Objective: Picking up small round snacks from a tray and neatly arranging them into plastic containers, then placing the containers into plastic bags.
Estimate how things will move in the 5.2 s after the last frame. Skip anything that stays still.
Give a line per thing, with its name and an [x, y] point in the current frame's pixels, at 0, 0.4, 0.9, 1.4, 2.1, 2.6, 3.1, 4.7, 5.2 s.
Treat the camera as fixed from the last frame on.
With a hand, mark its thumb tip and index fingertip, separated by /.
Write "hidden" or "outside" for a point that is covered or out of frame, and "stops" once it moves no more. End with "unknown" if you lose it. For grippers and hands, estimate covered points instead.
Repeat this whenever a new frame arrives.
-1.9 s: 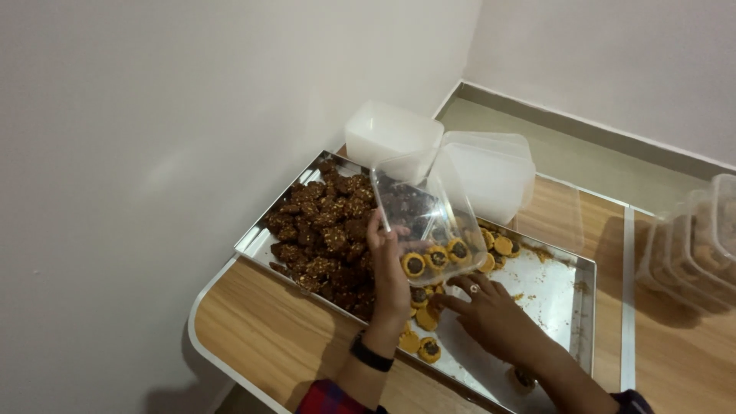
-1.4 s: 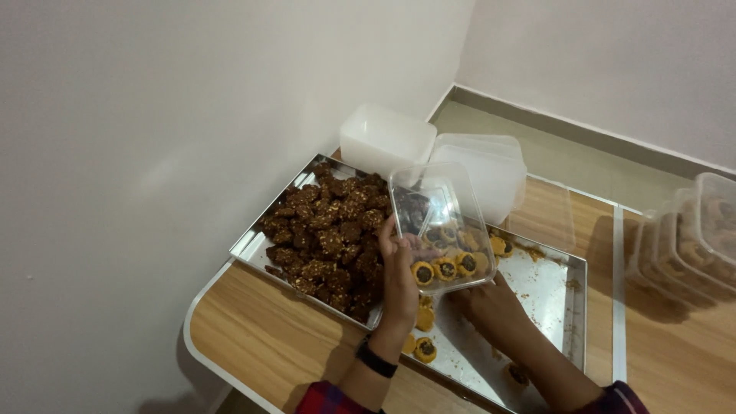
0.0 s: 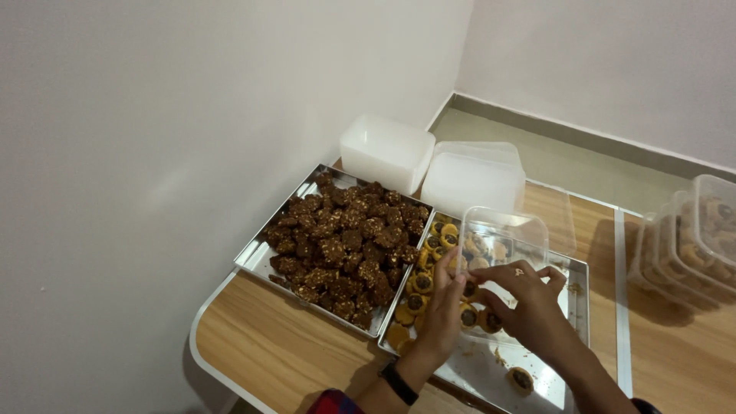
clear plastic container: [501, 267] [439, 240] [414, 226] [423, 227] [494, 267] [479, 263] [429, 228] [425, 232] [424, 232]
round yellow cookie with dark center: [469, 286] [417, 256] [394, 251] [401, 252] [462, 287] [451, 277] [403, 251] stops
round yellow cookie with dark center: hidden hidden [424, 326] [434, 325] [486, 293] [477, 278] [427, 244] stops
left hand: [457, 272]/[458, 247] [398, 247]/[394, 229] [376, 242]/[367, 221] [380, 244]/[376, 222] [453, 267]/[451, 243] [441, 258]/[438, 239] [388, 242]/[382, 221] [390, 242]/[378, 226] [388, 242]/[376, 226]
right hand: [479, 297]/[471, 278] [531, 259]/[532, 251] [443, 332]/[423, 317] [441, 330]/[436, 326] [494, 289]/[490, 286] [513, 279]/[504, 261] [446, 362]/[428, 338] unknown

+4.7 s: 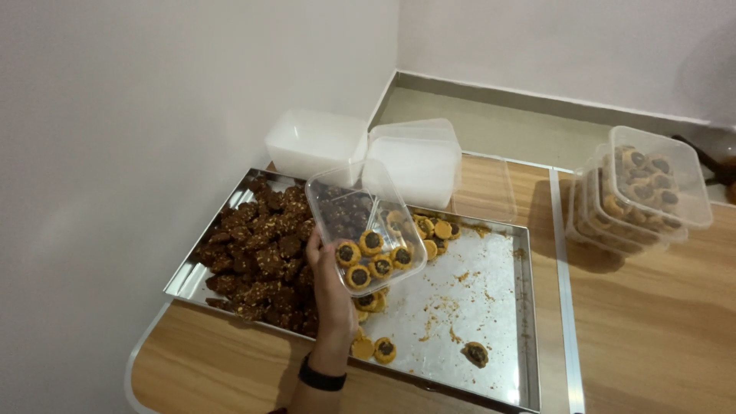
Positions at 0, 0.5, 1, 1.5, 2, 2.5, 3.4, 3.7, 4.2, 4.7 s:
clear plastic container: [366, 228] [364, 228] [364, 226] [361, 226] [361, 226] [396, 240] [345, 232] [329, 230] [359, 227] [354, 228]
round yellow cookie with dark center: [346, 253] [345, 254] [344, 252] [339, 253] [340, 253] [371, 261] [326, 251] [314, 252] [340, 254] [335, 255]
round yellow cookie with dark center: [371, 241] [371, 242] [369, 240] [363, 241] [363, 242] [395, 254] [349, 237] [337, 234] [362, 242] [358, 241]
round yellow cookie with dark center: [385, 350] [385, 350] [385, 350] [387, 352] [397, 336] [434, 253] [371, 226] [357, 222] [384, 232] [380, 232]
round yellow cookie with dark center: hidden hidden hidden hidden hidden hidden [365, 303] [365, 303] [370, 304] [425, 255]
left hand: [328, 246]/[318, 229] [326, 246]/[316, 229] [323, 244]/[314, 226] [319, 249]/[317, 226] [318, 249]/[315, 227] [351, 252]/[352, 227] [304, 250]/[301, 227] [292, 252]/[285, 232] [318, 252]/[314, 229] [317, 252]/[310, 229]

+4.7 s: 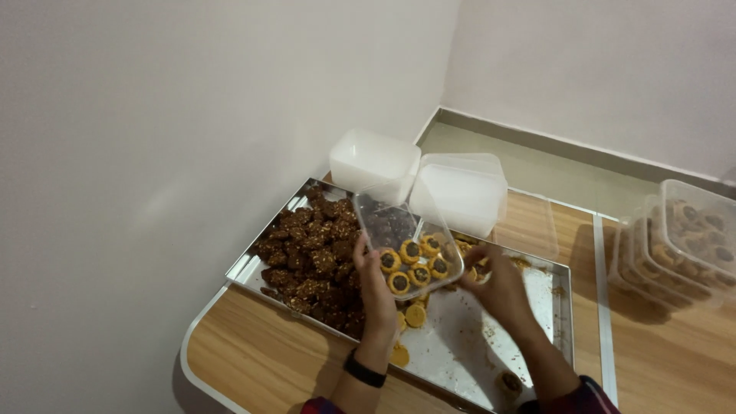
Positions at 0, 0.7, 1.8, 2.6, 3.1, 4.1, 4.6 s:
clear plastic container: [408, 238] [479, 284] [402, 234] [456, 263] [456, 265] [383, 232] [390, 233]
round yellow cookie with dark center: [388, 260] [452, 294] [382, 259] [431, 279] [430, 281] [367, 254] [375, 258]
round yellow cookie with dark center: [411, 251] hidden [405, 248] [453, 278] [453, 279] [389, 241] [396, 246]
round yellow cookie with dark center: [431, 245] hidden [425, 242] hidden hidden [409, 233] [417, 238]
round yellow cookie with dark center: [470, 274] [455, 267] [374, 237] [429, 255] [430, 256] [357, 235] [365, 238]
round yellow cookie with dark center: hidden hidden [421, 300] [457, 251] [452, 255] [389, 220] [398, 225]
left hand: [374, 254]/[365, 234] [444, 274]/[444, 252] [364, 251]/[357, 231] [421, 265]/[418, 242] [421, 264]/[418, 243] [346, 251]/[337, 235] [354, 252]/[346, 236]
right hand: [454, 277]/[464, 264] [454, 281]/[452, 259] [413, 307]/[415, 271] [456, 268]/[462, 247] [457, 269]/[457, 251] [424, 318]/[422, 303] [423, 305]/[421, 300]

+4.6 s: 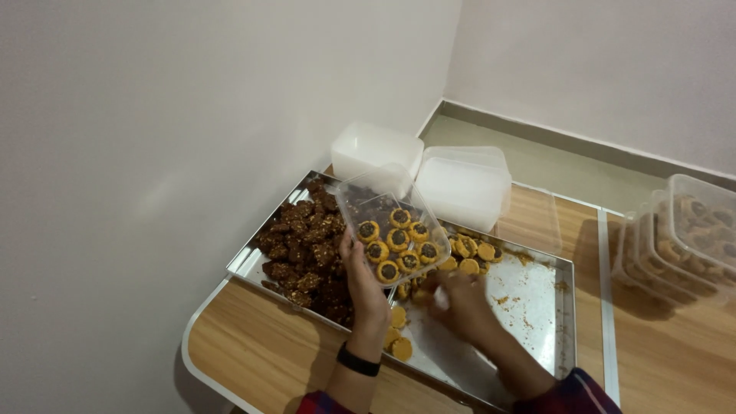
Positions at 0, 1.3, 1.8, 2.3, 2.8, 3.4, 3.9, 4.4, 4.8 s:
clear plastic container: [392, 225] [465, 262] [466, 265] [445, 249] [390, 230] [405, 232] [479, 276] [485, 282] [479, 276]
round yellow cookie with dark center: [376, 251] [438, 279] [438, 279] [419, 266] [374, 250] [385, 253] [449, 289] [456, 293] [450, 288]
round yellow cookie with dark center: [398, 239] [462, 279] [464, 280] [442, 264] [396, 238] [408, 245] [473, 291] [480, 296] [473, 291]
round yellow cookie with dark center: [419, 231] hidden hidden [465, 264] [416, 230] [427, 238] hidden hidden hidden
round yellow cookie with dark center: [367, 231] [439, 255] [439, 256] [417, 245] [365, 230] [378, 231] [453, 263] [459, 269] [452, 264]
round yellow cookie with dark center: [400, 217] [461, 255] [463, 257] [439, 240] [385, 218] [400, 223] [427, 239] [453, 254] [473, 266]
round yellow cookie with dark center: [423, 297] [481, 253] [483, 257] [461, 243] [404, 213] [418, 218] hidden hidden hidden
round yellow cookie with dark center: hidden hidden hidden hidden [421, 284] [488, 251] [466, 240] [464, 245] [456, 242]
left hand: [355, 245]/[348, 229] [426, 261]/[426, 242] [429, 263]/[428, 243] [406, 252]/[405, 235] [356, 235]/[347, 221] [370, 238]/[364, 220] [443, 267]/[442, 249] [449, 273]/[450, 253] [441, 267]/[441, 249]
right hand: [424, 298]/[423, 293] [479, 266]/[471, 244] [489, 275]/[475, 239] [527, 251]/[517, 221] [419, 297]/[421, 270] [474, 251]/[489, 240] [464, 258]/[470, 233] [468, 257]/[463, 242] [483, 253]/[471, 226]

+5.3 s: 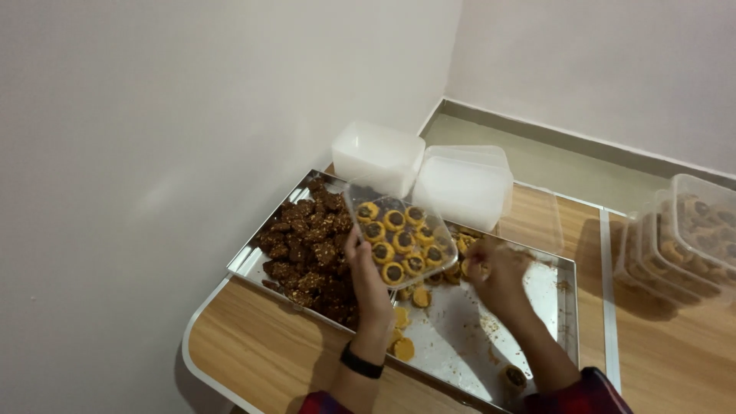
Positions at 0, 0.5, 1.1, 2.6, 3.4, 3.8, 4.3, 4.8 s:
clear plastic container: [400, 230] [404, 233] [419, 235] [422, 234] [420, 234] [437, 242] [472, 271] [476, 277]
round yellow cookie with dark center: [381, 252] [384, 254] [395, 257] [397, 255] [399, 258] [411, 263] [441, 281] [444, 283]
round yellow cookie with dark center: [404, 240] [407, 244] [418, 251] [421, 249] [423, 249] [436, 259] [468, 284] [471, 288]
round yellow cookie with dark center: [424, 233] [427, 238] [439, 247] [442, 246] [445, 243] [459, 258] [492, 292] [494, 297]
round yellow cookie with dark center: [373, 231] [377, 233] [390, 236] [394, 233] [396, 237] [410, 239] [445, 258] [450, 260]
round yellow cookie with dark center: [394, 220] [399, 222] [412, 230] [416, 227] [417, 227] [435, 236] [472, 262] [475, 265]
round yellow cookie with dark center: [415, 215] [419, 218] [433, 227] [437, 225] [439, 223] [456, 236] [494, 269] [497, 273]
round yellow cookie with dark center: [367, 212] [371, 213] [386, 217] [391, 213] [394, 218] [410, 220] [450, 238] [455, 240]
round yellow cookie with dark center: hidden hidden [486, 237] [421, 209] [414, 209] [431, 216] [474, 240] [478, 243]
round yellow cookie with dark center: hidden hidden hidden hidden hidden [497, 231] [496, 246] [496, 251]
left hand: [366, 240]/[358, 224] [369, 234]/[360, 218] [384, 239]/[377, 224] [384, 241]/[384, 227] [375, 245]/[379, 229] [396, 249]/[399, 234] [429, 263]/[434, 247] [433, 264]/[438, 248]
right hand: [473, 269]/[470, 260] [420, 301]/[423, 285] [489, 239]/[493, 234] [493, 251]/[492, 239] [447, 273]/[456, 261] [502, 233]/[502, 230] [505, 245]/[503, 241] [501, 249]/[497, 245]

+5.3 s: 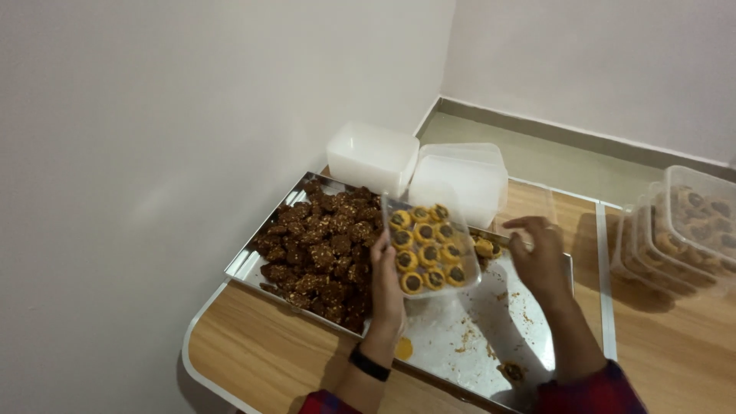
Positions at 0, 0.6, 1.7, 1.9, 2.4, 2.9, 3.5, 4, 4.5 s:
clear plastic container: [429, 241] [409, 233] [449, 254] [451, 256] [453, 257] [421, 237] [401, 232] [409, 233] [407, 233]
round yellow cookie with dark center: [405, 260] [389, 256] [423, 271] [426, 273] [426, 272] [397, 260] [381, 255] stops
round yellow cookie with dark center: [429, 254] [412, 246] hidden hidden hidden [422, 250] [404, 243] stops
round yellow cookie with dark center: [451, 252] [434, 241] hidden hidden hidden [443, 249] [426, 238] [434, 241] [431, 241]
round yellow cookie with dark center: [401, 238] [382, 237] [422, 247] [424, 249] [426, 249] [393, 238] [374, 234] stops
round yellow cookie with dark center: [424, 232] [404, 227] [446, 245] [448, 247] [449, 246] [416, 229] [395, 223] stops
round yellow cookie with dark center: [445, 231] [425, 223] [466, 245] [468, 246] [453, 237] [437, 227] [417, 219] stops
round yellow cookie with dark center: [399, 219] [378, 218] [421, 228] [424, 230] [424, 229] [391, 219] [369, 215] stops
round yellow cookie with dark center: [420, 214] [398, 209] [442, 225] [444, 226] [446, 227] [411, 212] [388, 205] [396, 208] [394, 207]
round yellow cookie with dark center: [439, 213] [416, 205] [460, 226] [462, 227] [465, 228] [430, 208] [407, 201] [415, 204] [412, 203]
round yellow cookie with dark center: hidden [471, 259] [443, 281] [445, 283] [440, 282] [414, 267] [398, 259] stops
left hand: [391, 247]/[390, 232] [367, 247]/[367, 232] [409, 256]/[409, 238] [410, 258]/[412, 239] [411, 258]/[411, 240] [383, 245]/[381, 231] [362, 242]/[358, 228] [369, 245]/[366, 230] [366, 246]/[363, 231]
right hand: [512, 240]/[504, 230] [469, 273]/[472, 258] [448, 282]/[442, 274] [448, 282]/[442, 275] [449, 278]/[441, 272] [478, 250]/[471, 238] [424, 284]/[438, 266] [426, 282]/[438, 270] [443, 269]/[456, 249]

